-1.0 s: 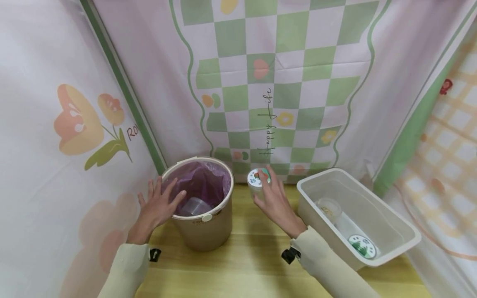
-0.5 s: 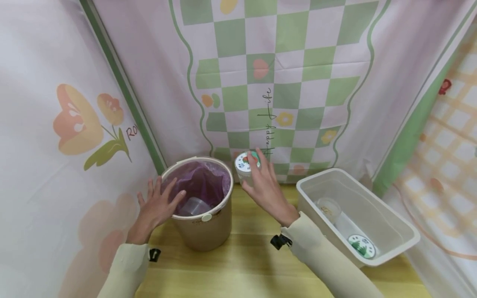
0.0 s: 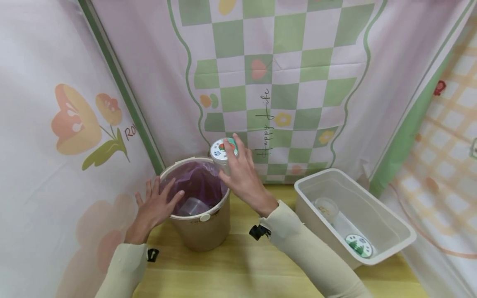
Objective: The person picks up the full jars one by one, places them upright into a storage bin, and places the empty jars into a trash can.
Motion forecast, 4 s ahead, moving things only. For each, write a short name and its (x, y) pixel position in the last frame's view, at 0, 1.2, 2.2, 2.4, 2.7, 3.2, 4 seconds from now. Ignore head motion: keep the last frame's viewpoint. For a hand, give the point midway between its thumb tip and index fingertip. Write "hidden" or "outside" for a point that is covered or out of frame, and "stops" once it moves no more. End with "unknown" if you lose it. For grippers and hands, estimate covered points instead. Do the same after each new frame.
small clear plastic jar with a white printed lid: (222, 154) (197, 169) hidden hidden hidden (208, 201) hidden
right hand: (233, 156) (208, 171) (201, 189) (202, 192) (209, 193) unknown

